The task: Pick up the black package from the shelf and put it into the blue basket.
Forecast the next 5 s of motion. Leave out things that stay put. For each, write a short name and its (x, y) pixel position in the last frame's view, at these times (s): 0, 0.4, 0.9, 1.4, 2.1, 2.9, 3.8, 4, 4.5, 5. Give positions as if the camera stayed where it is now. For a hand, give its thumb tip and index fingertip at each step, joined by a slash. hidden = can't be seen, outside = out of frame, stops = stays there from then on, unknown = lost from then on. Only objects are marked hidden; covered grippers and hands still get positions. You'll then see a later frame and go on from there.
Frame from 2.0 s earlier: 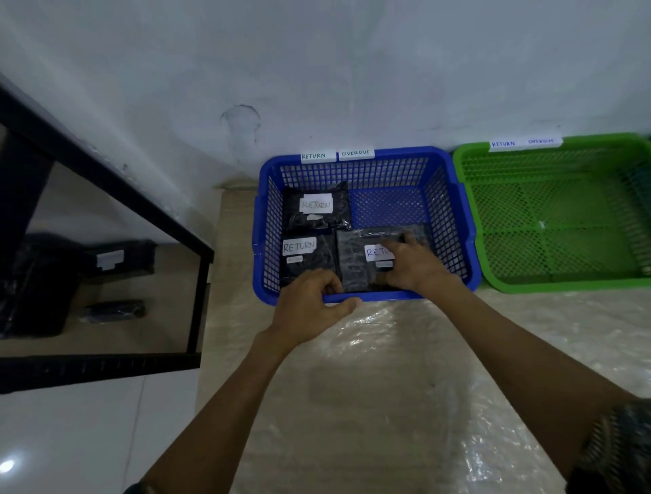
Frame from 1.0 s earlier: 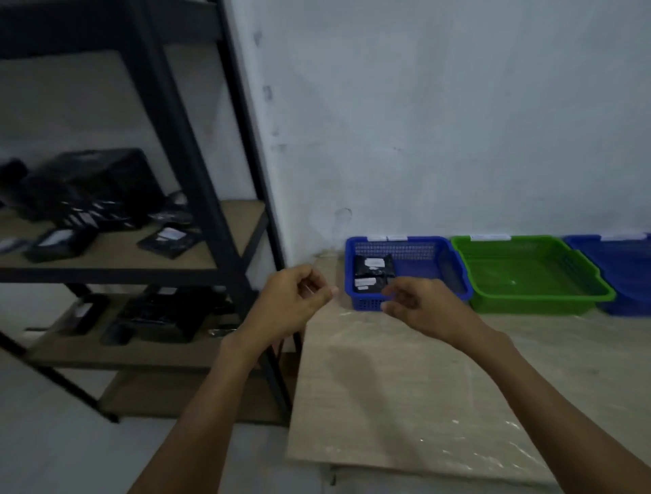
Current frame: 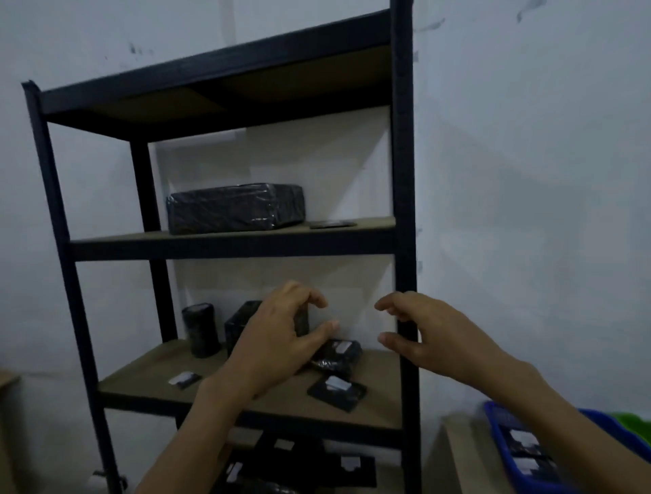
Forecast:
thin square black package in shiny wrap: (333, 224) (333, 224) (327, 220) (324, 205) (332, 198) (335, 205) (359, 231) (393, 291) outside outside
left hand: (338, 324)/(328, 309) (300, 245)/(295, 232) (302, 241)/(294, 232) (302, 239)/(293, 232) (301, 240)/(293, 233) (301, 241)/(293, 234) (306, 276)/(301, 269) (321, 340)/(315, 336) outside outside
right hand: (374, 336)/(370, 302) (323, 210)/(334, 218) (326, 216)/(347, 221) (327, 204)/(328, 200) (331, 204)/(335, 190) (329, 222)/(337, 215) (357, 248)/(357, 236) (393, 315)/(392, 307) outside outside

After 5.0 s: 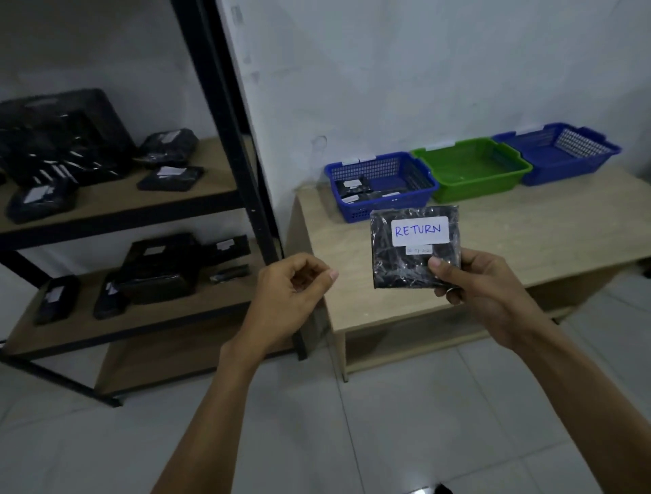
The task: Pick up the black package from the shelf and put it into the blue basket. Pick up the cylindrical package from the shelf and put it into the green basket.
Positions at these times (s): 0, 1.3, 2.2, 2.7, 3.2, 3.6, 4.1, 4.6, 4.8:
thin square black package in shiny wrap: (415, 247) (401, 160) (384, 181) stops
left hand: (334, 273)/(333, 276) (393, 190)/(386, 188) (405, 192)/(392, 203) (406, 190)/(392, 202) (403, 188)/(394, 194) (390, 165)/(387, 169) (351, 174)/(332, 169) (74, 306)/(57, 279) outside
right hand: (426, 263)/(420, 265) (410, 163)/(413, 159) (391, 181)/(389, 174) (387, 186)/(385, 183) (389, 178)/(388, 171) (401, 174)/(399, 165) (373, 205)/(369, 187) (158, 286)/(151, 248) (53, 306)/(44, 266)

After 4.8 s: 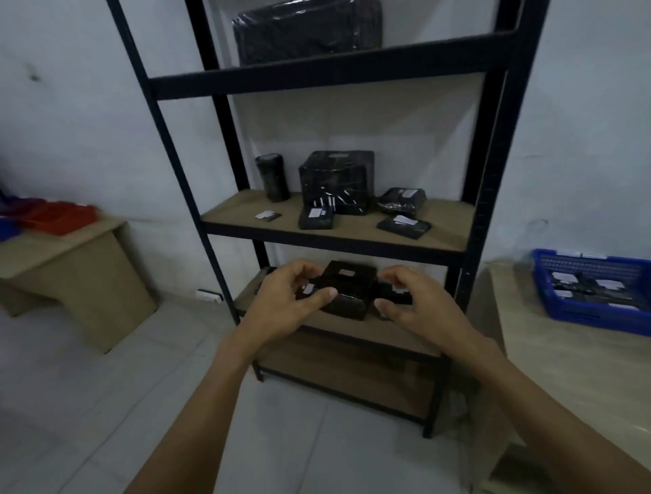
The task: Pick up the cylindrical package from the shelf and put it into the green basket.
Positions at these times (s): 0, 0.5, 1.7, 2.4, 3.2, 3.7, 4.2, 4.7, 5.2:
black cylindrical package: (273, 177) (273, 177) (264, 170) (262, 171) (245, 168) (234, 206) (233, 266) (293, 361) (531, 472)
left hand: (333, 289)/(325, 272) (256, 235)/(250, 226) (254, 216)/(256, 205) (252, 214)/(256, 205) (236, 223)/(243, 220) (221, 257)/(225, 253) (220, 294)/(229, 283) (253, 361)/(266, 348) (435, 442)/(448, 419)
right hand: (376, 302)/(376, 272) (286, 234)/(288, 217) (252, 172)/(279, 150) (251, 181)/(269, 164) (232, 182)/(254, 163) (216, 220)/(247, 196) (206, 280)/(248, 254) (256, 369)/(311, 350) (476, 483)/(581, 465)

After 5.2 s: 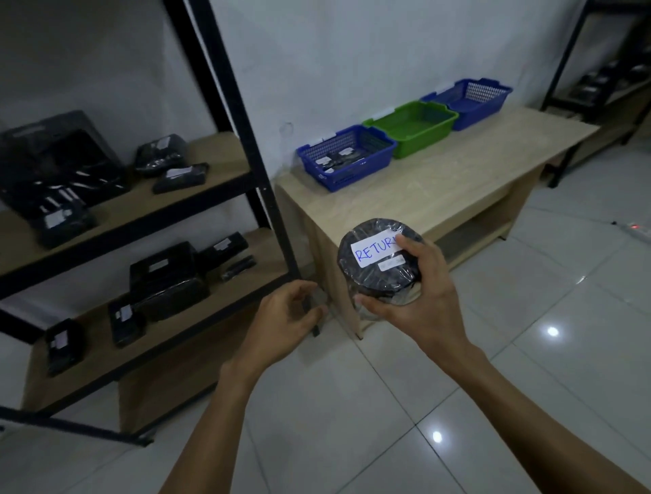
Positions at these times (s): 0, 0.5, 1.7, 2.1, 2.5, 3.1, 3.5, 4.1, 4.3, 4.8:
black cylindrical package: (380, 266) (432, 184) (440, 93) (420, 87) (390, 112) (379, 117) stops
left hand: (326, 309)/(323, 288) (389, 215)/(384, 210) (418, 122)/(408, 125) (404, 123)/(393, 124) (391, 141)/(376, 129) (389, 141)/(376, 126) (390, 142)/(378, 123) (395, 123)/(375, 124) (396, 117)/(384, 115) (445, 102)/(434, 103)
right hand: (362, 298)/(396, 238) (424, 194)/(445, 160) (443, 89)/(446, 74) (423, 85)/(426, 71) (393, 110)/(395, 100) (380, 116)/(384, 104) (378, 118)/(384, 104) (395, 118)/(394, 104) (407, 112)/(404, 104) (458, 104)/(459, 97)

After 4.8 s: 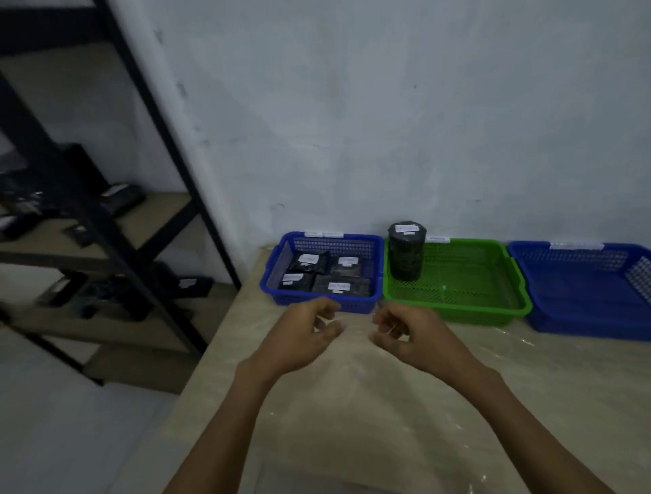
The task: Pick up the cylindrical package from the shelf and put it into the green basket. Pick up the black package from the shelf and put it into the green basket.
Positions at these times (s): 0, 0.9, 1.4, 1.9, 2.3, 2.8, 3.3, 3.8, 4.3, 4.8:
square black box package: hidden (2, 228) (2, 228) (2, 228) (2, 228) (2, 228) (4, 230) (18, 235) (13, 219) (5, 219)
left hand: (344, 320)/(340, 306) outside outside outside outside outside outside outside outside/(2, 231) outside
right hand: (371, 336)/(377, 326) outside outside outside outside outside outside/(5, 231) (4, 229)/(24, 234) (2, 218)/(15, 215) (0, 219)/(1, 214)

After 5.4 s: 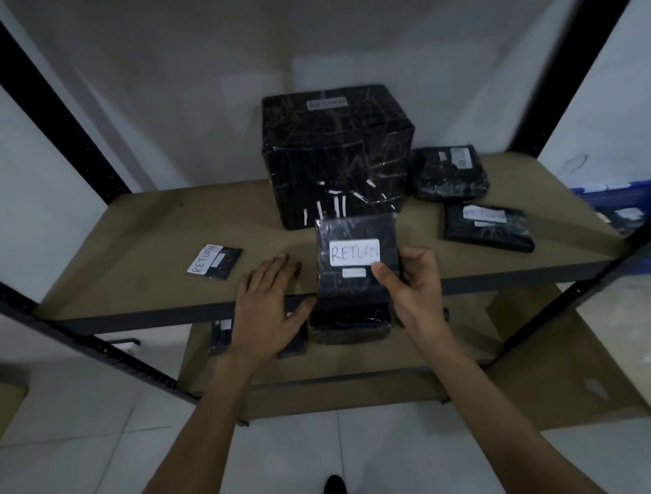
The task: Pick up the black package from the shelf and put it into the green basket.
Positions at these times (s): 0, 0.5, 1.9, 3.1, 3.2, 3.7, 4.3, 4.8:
square black box package: (357, 258) (502, 373) outside outside outside outside outside outside
left hand: (312, 299)/(294, 267) (397, 417)/(388, 385) outside outside outside outside outside outside
right hand: (374, 265)/(395, 254) (545, 396)/(560, 376) outside outside outside outside outside outside

